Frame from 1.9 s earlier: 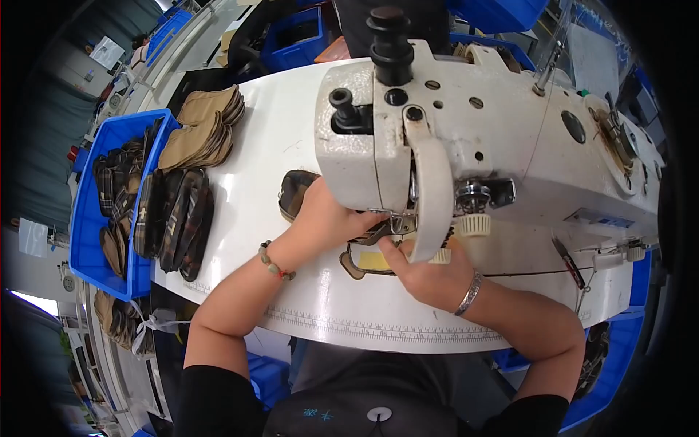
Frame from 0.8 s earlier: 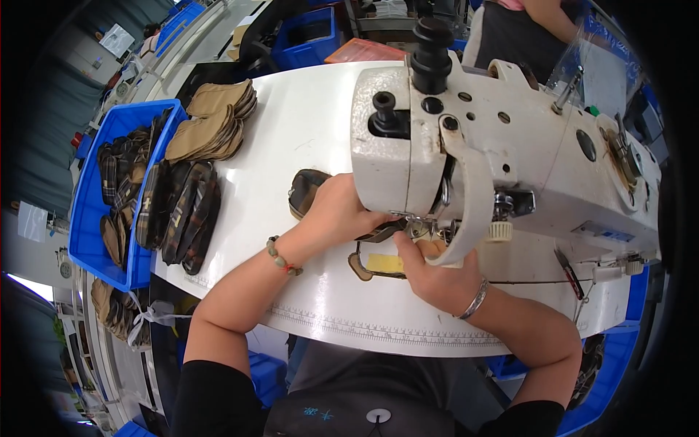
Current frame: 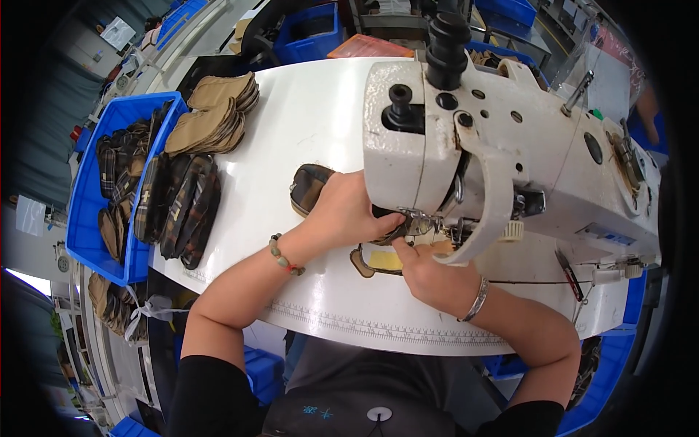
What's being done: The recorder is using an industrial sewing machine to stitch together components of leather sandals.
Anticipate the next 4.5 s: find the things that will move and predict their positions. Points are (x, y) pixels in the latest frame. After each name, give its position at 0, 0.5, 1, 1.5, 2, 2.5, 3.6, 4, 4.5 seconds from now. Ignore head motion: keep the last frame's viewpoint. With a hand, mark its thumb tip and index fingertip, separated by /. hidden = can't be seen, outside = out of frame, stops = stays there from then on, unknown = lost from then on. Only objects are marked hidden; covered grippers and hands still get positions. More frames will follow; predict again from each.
dark pouch with tan lining: (318, 190) (314, 205) (316, 202) (318, 200) (315, 204) (317, 199) (363, 254) (345, 274) (354, 273)
left hand: (398, 222)/(397, 195) (397, 220)/(397, 200) (390, 235)/(390, 204) (364, 223)/(390, 218) (382, 246)/(396, 232) (375, 244)/(394, 231) (383, 240)/(393, 223) (386, 238)/(394, 223) (379, 240)/(386, 233)
right hand: (415, 263)/(401, 236) (411, 258)/(407, 245) (411, 253)/(407, 243) (404, 256)/(398, 240) (406, 262)/(408, 258) (404, 271)/(408, 269) (414, 264)/(408, 257) (415, 264)/(409, 256) (405, 271)/(396, 255)

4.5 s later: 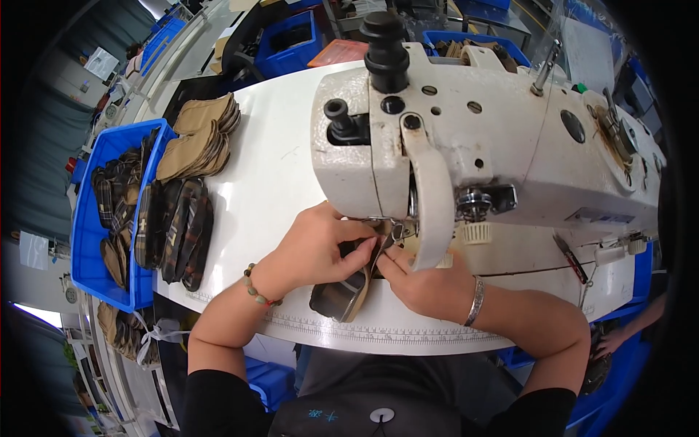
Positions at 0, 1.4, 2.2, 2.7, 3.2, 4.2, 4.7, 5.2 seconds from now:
dark pouch with tan lining: (347, 281) (330, 291) (347, 301) (336, 293) (334, 286) (343, 249) (364, 286) (368, 288)
left hand: (368, 246)/(374, 238) (347, 243)/(372, 229) (371, 257)/(388, 240) (355, 242)/(371, 229) (348, 238)/(360, 228) (332, 233)/(343, 223) (366, 269)/(376, 259) (377, 267)/(393, 248)
right hand: (399, 273)/(388, 258) (359, 282)/(365, 276) (387, 296)/(391, 287) (367, 288)/(372, 281) (359, 271)/(367, 269) (349, 294)/(355, 285) (385, 315)/(388, 297) (395, 308)/(398, 291)

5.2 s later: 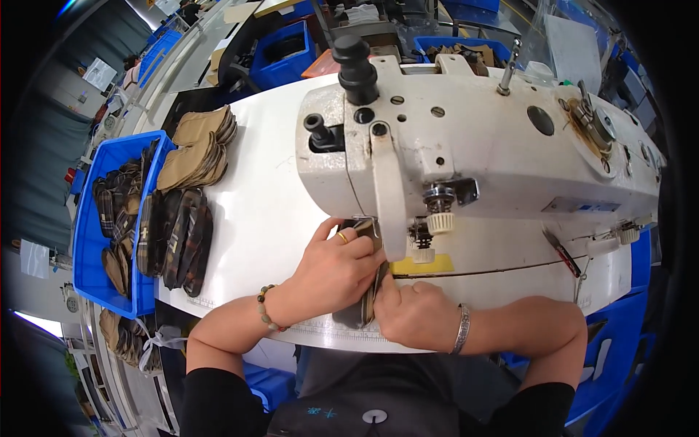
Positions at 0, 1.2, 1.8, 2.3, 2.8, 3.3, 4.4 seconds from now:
dark pouch with tan lining: (363, 290) (365, 261) (359, 237) (367, 238) (376, 252) (368, 249) (373, 252)
left hand: (370, 269)/(386, 251) (372, 248)/(381, 236) (353, 280)/(369, 262) (365, 282)/(383, 271) (369, 254)/(382, 240) (360, 251)/(374, 239) (370, 250)/(378, 243)
right hand: (390, 308)/(392, 291) (394, 280)/(393, 264) (394, 294)/(388, 280) (393, 307)/(387, 292) (399, 273)/(390, 256) (392, 280)/(383, 261) (394, 284)/(386, 264)

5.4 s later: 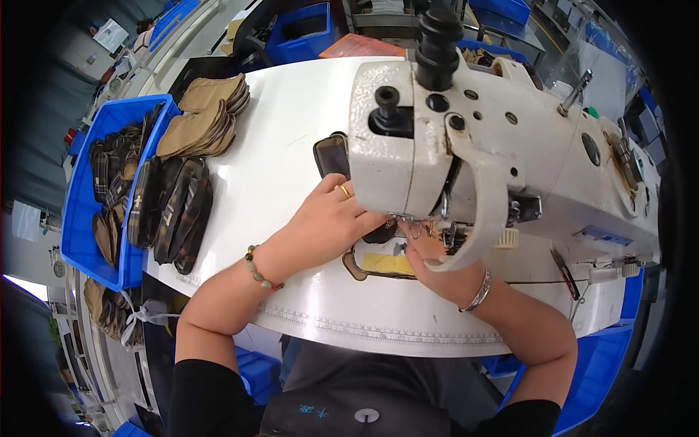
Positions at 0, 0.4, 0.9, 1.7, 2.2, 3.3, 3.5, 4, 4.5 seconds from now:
dark pouch with tan lining: (337, 164) (336, 173) (334, 173) (325, 182) (319, 178) (320, 196) (315, 194) (312, 195) (318, 202)
left hand: (361, 233)/(385, 220) (355, 233)/(386, 219) (373, 233)/(388, 219) (372, 240)/(390, 224) (369, 236)/(387, 223) (376, 242)/(382, 232) (372, 242)/(383, 231) (369, 241)/(386, 226) (373, 246)/(388, 231)
right hand: (409, 243)/(404, 233) (415, 245)/(404, 228) (409, 240)/(403, 232) (408, 251)/(404, 246) (401, 249)/(403, 253) (402, 242)/(401, 241) (402, 247)/(406, 248) (403, 246)/(403, 242) (412, 256)/(409, 253)

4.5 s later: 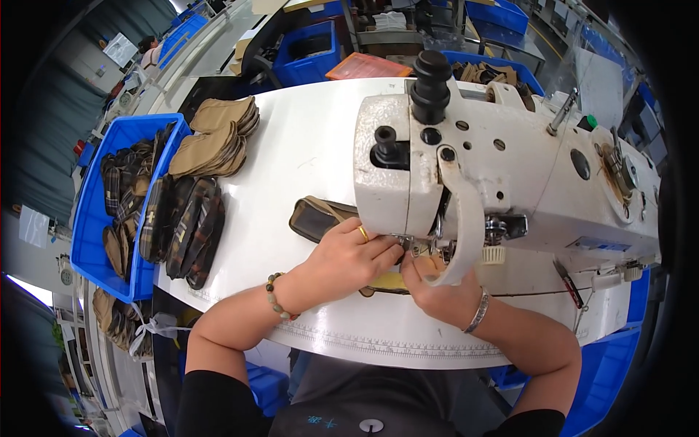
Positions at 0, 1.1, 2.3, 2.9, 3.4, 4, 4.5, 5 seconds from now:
tan oval fabric panel: (201, 149) (201, 149) (201, 149) (201, 149) (201, 149) (201, 149) (203, 147) (314, 246)
left hand: (380, 263)/(394, 249) (373, 252)/(388, 234) unknown
right hand: (418, 273)/(415, 269) (416, 267)/(415, 262) (574, 357)/(586, 342) unknown

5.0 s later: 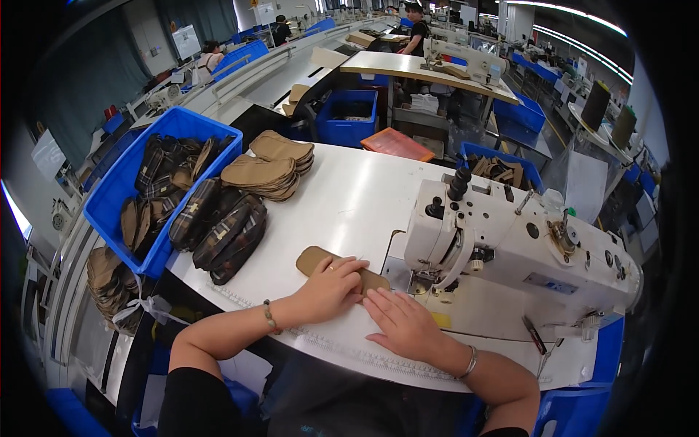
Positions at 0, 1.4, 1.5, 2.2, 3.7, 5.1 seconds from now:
tan oval fabric panel: (342, 273) (356, 270) stops
dark plaid zippered pouch: hidden (383, 323) (384, 321) (381, 349) (374, 383) (359, 353)
left hand: (353, 288)/(350, 282) (354, 343)/(349, 330) (351, 343)/(348, 334) (341, 332)/(339, 345) (368, 321)/(356, 349) (375, 365)/(375, 354)
right hand: (371, 338)/(371, 309) (381, 341)/(378, 325) (382, 339)/(379, 323) (376, 369)/(368, 337) (373, 384)/(378, 375) (377, 341)/(380, 342)

